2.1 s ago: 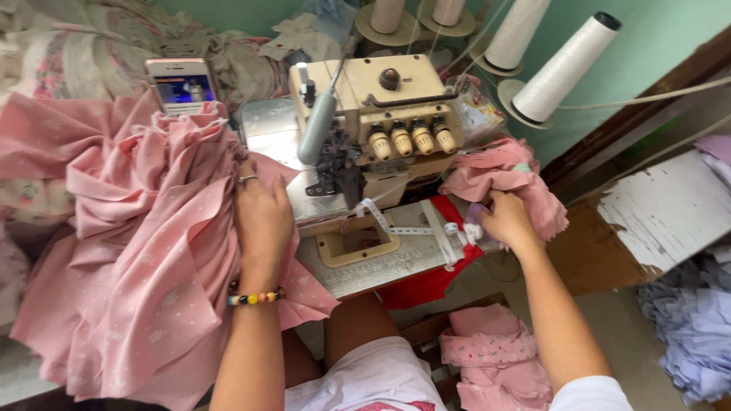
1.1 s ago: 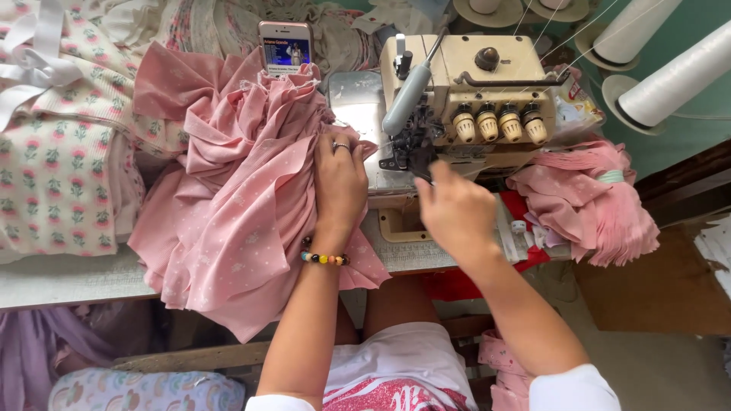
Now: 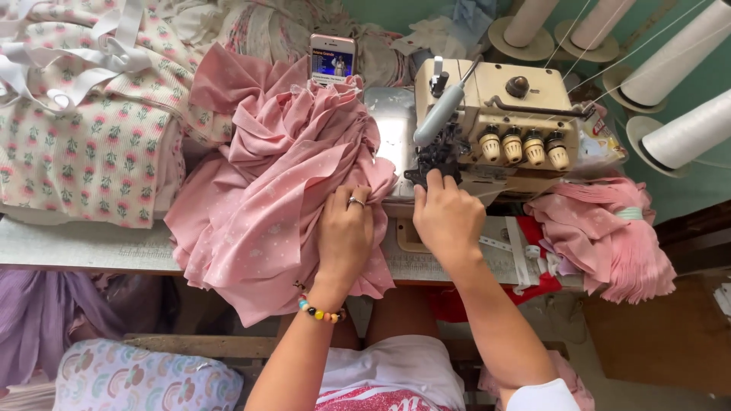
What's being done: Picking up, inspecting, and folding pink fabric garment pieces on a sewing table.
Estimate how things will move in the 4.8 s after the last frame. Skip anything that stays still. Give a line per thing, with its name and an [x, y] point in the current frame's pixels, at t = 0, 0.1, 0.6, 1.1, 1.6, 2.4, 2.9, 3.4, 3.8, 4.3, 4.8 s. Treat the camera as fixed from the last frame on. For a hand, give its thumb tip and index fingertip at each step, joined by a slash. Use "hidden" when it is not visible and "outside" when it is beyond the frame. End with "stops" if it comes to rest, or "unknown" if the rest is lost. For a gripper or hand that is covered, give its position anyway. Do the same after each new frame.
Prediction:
black thread snips: [417, 178] [415, 176] [438, 241] [408, 345] [410, 294] [390, 317] [415, 255] [466, 402] [430, 340] [396, 283] [391, 278]
chain of stitched pink fabric pieces: [280, 188] [280, 185] [300, 192] [299, 192] [304, 199] [299, 187] [299, 187] [304, 199] [305, 188] [300, 184] [300, 184]
bunch of pink fabric pieces: hidden hidden hidden hidden hidden [332, 379] [218, 366] [175, 372] [344, 360] [336, 366] [329, 363]
left hand: [366, 205]/[368, 193] [366, 205]/[369, 195] [382, 286]/[385, 269] [395, 319]/[394, 318] outside [354, 398]/[351, 408] [324, 228]/[327, 240] [283, 389]/[288, 376] [400, 359]/[403, 353] [378, 366]/[377, 374] [369, 367]/[369, 372]
right hand: [417, 191]/[432, 184] [415, 187]/[430, 179] [419, 242]/[421, 237] [387, 335]/[395, 329] [401, 304]/[393, 295] [379, 312]/[387, 311] [393, 257]/[403, 274] outside/[436, 409] [419, 402]/[411, 391] [389, 281]/[397, 276] [379, 273]/[390, 271]

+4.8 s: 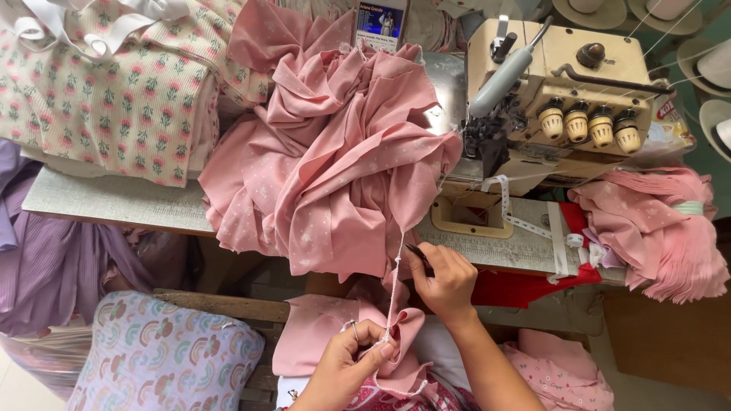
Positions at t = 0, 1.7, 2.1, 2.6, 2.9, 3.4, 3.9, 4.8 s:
black thread snips: [419, 257] hidden [474, 367] [433, 318] [419, 263] [429, 238] hidden hidden
bunch of pink fabric pieces: [352, 337] [179, 324] [292, 338] [351, 335] [350, 333] [348, 333] [217, 317] [348, 332]
left hand: [393, 345]/[391, 350] [79, 323]/[16, 326] [391, 326]/[399, 330] [398, 333]/[395, 340] [393, 343]/[389, 350] [386, 341]/[382, 347] [98, 364]/[125, 339] [394, 338]/[397, 341]
right hand: [406, 251]/[418, 250] [458, 256]/[459, 265] [435, 362]/[430, 354] [437, 330]/[423, 301] [408, 259]/[419, 255] [420, 241]/[427, 236] [462, 248]/[461, 262] [445, 325]/[426, 294]

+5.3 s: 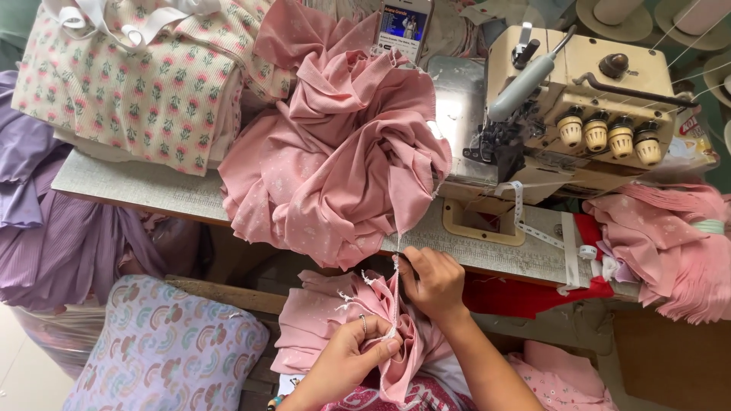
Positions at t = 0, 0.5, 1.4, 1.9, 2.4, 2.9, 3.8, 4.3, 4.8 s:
black thread snips: [407, 261] [451, 219] [433, 254] [422, 276] [422, 241] [485, 291] [447, 286] [480, 309] [371, 249]
chain of stitched pink fabric pieces: [337, 148] [340, 144] [328, 147] [328, 147] [328, 147] [322, 165] [317, 155] stops
bunch of pink fabric pieces: [354, 325] [361, 316] [350, 326] [352, 330] [348, 328] [237, 301] [352, 309] [371, 325] [352, 329]
left hand: [399, 342]/[399, 346] [321, 314]/[332, 312] [416, 331]/[414, 330] [396, 348]/[395, 362] [389, 344]/[389, 351] [157, 331]/[173, 326] [358, 327]/[353, 340] [334, 318]/[328, 330] [345, 328]/[342, 344]
right hand: [399, 258]/[405, 253] [424, 212]/[428, 202] [408, 377]/[402, 372] [409, 274]/[419, 267] [413, 244]/[421, 239] [455, 281]/[451, 278] [422, 291]/[427, 248] [454, 308]/[441, 277] [360, 246]/[367, 241]

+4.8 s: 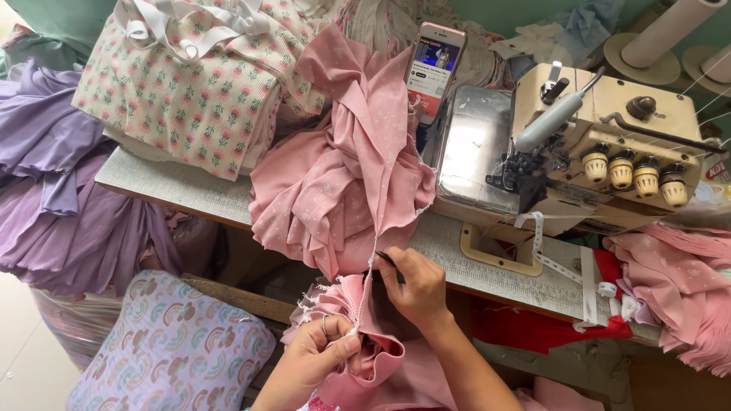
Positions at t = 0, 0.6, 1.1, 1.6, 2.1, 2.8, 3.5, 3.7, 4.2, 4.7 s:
black thread snips: [389, 264] [382, 260] [393, 240] [671, 358] [615, 316] [524, 303] [454, 293] [449, 290] [478, 250] [473, 377]
chain of stitched pink fabric pieces: [346, 169] [346, 169] [344, 165] [366, 202] [359, 199] [357, 194] [357, 194] [357, 194] [358, 194] [347, 192]
bunch of pink fabric pieces: [365, 340] [361, 340] [315, 328] [131, 312] [306, 313] [384, 339] [380, 341] [380, 339] [318, 341] [199, 344]
left hand: [359, 339]/[355, 355] [355, 337]/[351, 353] [228, 306]/[254, 310] [150, 335]/[154, 325] [260, 297]/[264, 307] [450, 364]/[437, 380] [433, 374]/[426, 386] [432, 373]/[426, 385] [242, 354]/[255, 327] [317, 329]/[322, 336]
right hand: [378, 259]/[386, 256] [374, 255]/[379, 251] [377, 237]/[375, 227] [593, 312]/[570, 313] [602, 312]/[601, 327] outside [443, 292]/[454, 288] [442, 289]/[448, 285] [451, 238]/[467, 246] [451, 358]/[450, 359]

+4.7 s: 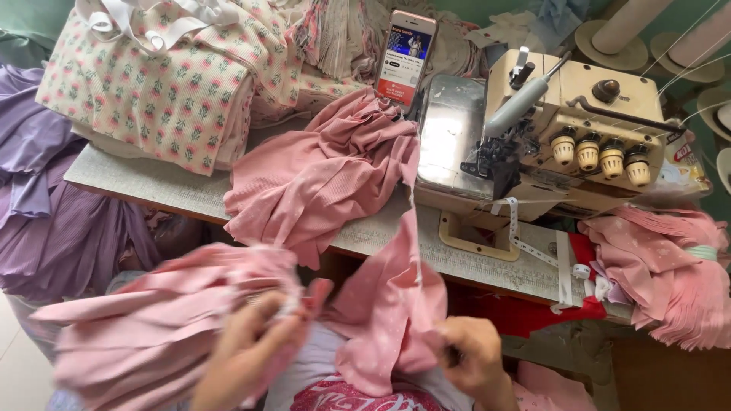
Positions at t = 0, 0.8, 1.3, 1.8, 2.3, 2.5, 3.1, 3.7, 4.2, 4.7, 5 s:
black thread snips: [452, 355] [414, 261] [403, 253] [393, 248] [418, 221] hidden hidden hidden [414, 275] [383, 269] [378, 269]
chain of stitched pink fabric pieces: [324, 177] [324, 172] [324, 172] [324, 172] [329, 169] [333, 194] [329, 167] stops
bunch of pink fabric pieces: [177, 331] [345, 324] [341, 323] [342, 322] [299, 319] [195, 317] [336, 316] [322, 318] stops
left hand: [298, 314]/[303, 321] [382, 327]/[369, 340] [381, 327]/[370, 340] [382, 327]/[376, 338] [235, 295]/[243, 307] [89, 325]/[114, 333] [381, 325]/[368, 329] [353, 346]/[354, 336] [349, 334]/[342, 322] [349, 328]/[337, 344] [349, 330]/[337, 346]
right hand: [431, 338]/[430, 338] [405, 258]/[414, 257] [392, 250]/[403, 248] [390, 246]/[396, 246] [400, 205]/[411, 216] [430, 258]/[437, 267] [375, 396]/[360, 383] [383, 372]/[371, 344] [380, 277]/[381, 275] [376, 269]/[386, 267] [369, 267]/[377, 265]

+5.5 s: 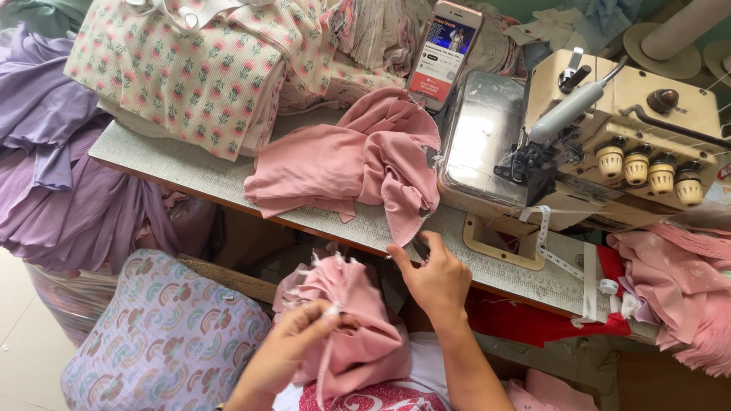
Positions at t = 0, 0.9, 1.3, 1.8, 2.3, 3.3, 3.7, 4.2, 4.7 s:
black thread snips: [419, 247] [424, 340] [410, 315] [399, 295] [558, 346] [424, 356] [424, 361] [423, 353] hidden
chain of stitched pink fabric pieces: [354, 161] [421, 238] [423, 264] [453, 290] [483, 316] [465, 323] stops
bunch of pink fabric pieces: [343, 323] [336, 297] [351, 302] [342, 314] [340, 314] [350, 312] stops
left hand: [333, 316]/[337, 320] [400, 299]/[390, 306] [405, 324]/[385, 327] [361, 363]/[357, 360] [369, 364]/[356, 346] [372, 354]/[368, 351] [368, 352]/[363, 350] [367, 355]/[363, 352] [381, 347]/[383, 342]
right hand: [391, 249]/[420, 239] [408, 321]/[405, 318] [390, 358]/[382, 345] [387, 302]/[377, 279] [531, 315]/[533, 316] [418, 359]/[424, 348] [417, 364]/[425, 356] [417, 353]/[423, 348] [403, 343]/[415, 311]

